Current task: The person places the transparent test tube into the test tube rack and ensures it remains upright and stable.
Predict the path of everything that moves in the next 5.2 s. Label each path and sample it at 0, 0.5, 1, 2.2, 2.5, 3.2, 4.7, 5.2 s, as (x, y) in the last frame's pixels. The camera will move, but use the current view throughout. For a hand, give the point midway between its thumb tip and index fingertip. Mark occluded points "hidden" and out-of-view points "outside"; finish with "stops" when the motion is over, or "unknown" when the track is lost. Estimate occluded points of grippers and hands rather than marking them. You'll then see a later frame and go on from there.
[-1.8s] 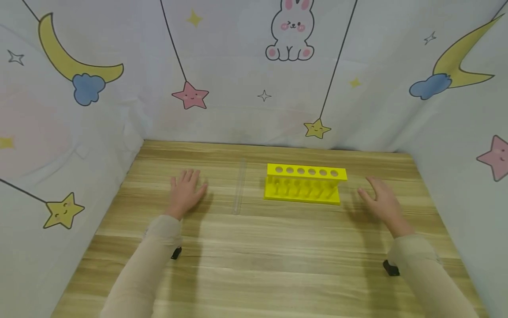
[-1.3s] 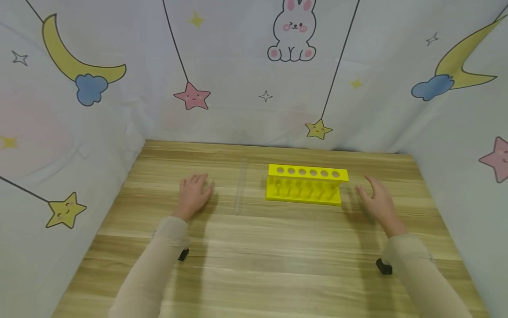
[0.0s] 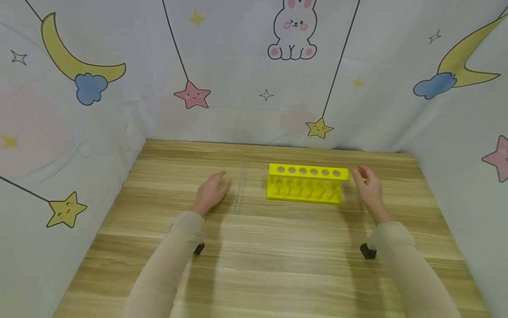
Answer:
left hand: (224, 177) (227, 176) (229, 176) (235, 172) (236, 172) (237, 170) stops
right hand: (350, 168) (346, 167) (340, 165) (336, 165) (335, 169) stops

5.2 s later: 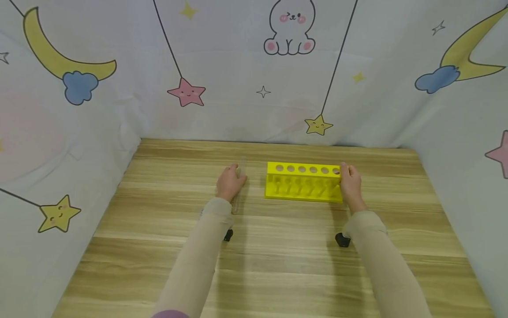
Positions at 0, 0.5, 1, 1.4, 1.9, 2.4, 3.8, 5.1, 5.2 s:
transparent test tube: (240, 186) (239, 185) (240, 186) (240, 185) (239, 184) (238, 181) (237, 171) (234, 163) (234, 163)
left hand: (238, 170) (238, 172) (238, 173) (238, 172) (238, 171) (237, 168) (237, 157) (233, 151) (233, 151)

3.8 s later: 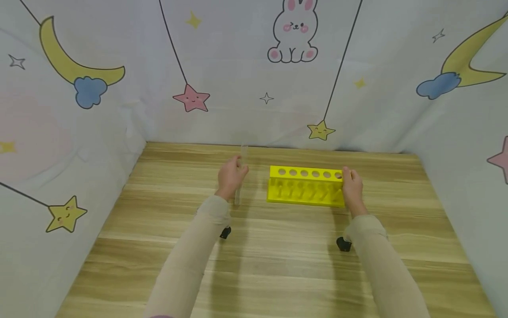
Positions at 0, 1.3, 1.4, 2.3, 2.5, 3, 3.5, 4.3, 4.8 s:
transparent test tube: (240, 174) (237, 167) (237, 167) (238, 163) (238, 161) (240, 159) (243, 156) (252, 152) (255, 148)
left hand: (241, 161) (236, 154) (236, 154) (238, 151) (239, 150) (242, 149) (244, 148) (254, 145) (256, 142)

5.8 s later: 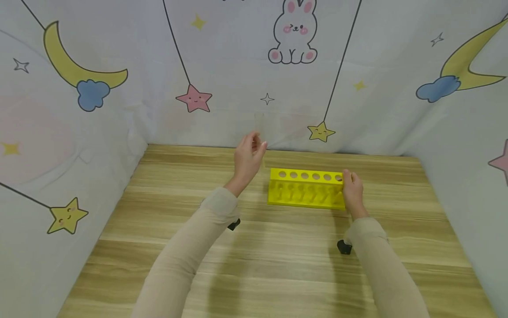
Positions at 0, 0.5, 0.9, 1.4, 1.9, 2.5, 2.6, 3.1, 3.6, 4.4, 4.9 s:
transparent test tube: (260, 144) (265, 142) (270, 141) (278, 142) (282, 143) (285, 144) (286, 144) (286, 145) (286, 147) (286, 150) (286, 152)
left hand: (260, 139) (264, 137) (269, 137) (275, 139) (279, 140) (283, 142) (284, 142) (284, 142) (285, 143) (284, 146) (284, 148)

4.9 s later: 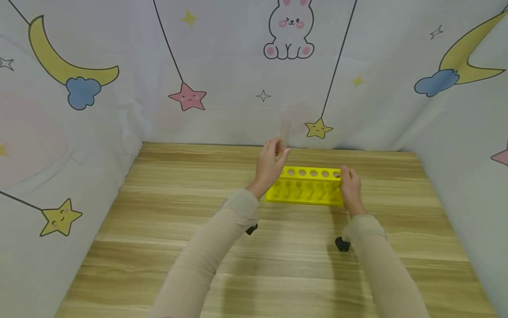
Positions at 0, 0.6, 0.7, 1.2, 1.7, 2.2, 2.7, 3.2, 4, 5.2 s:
transparent test tube: (283, 150) (283, 154) (283, 155) (282, 158) (282, 159) (282, 161) stops
left hand: (281, 146) (281, 150) (281, 151) (281, 154) (281, 156) (280, 158) stops

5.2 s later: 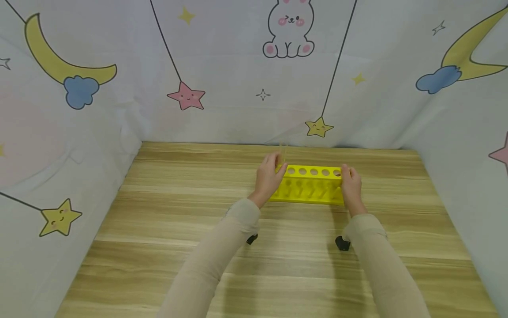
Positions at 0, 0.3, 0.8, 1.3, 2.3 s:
left hand: (279, 161) (279, 159) (279, 157) (276, 160) (267, 169)

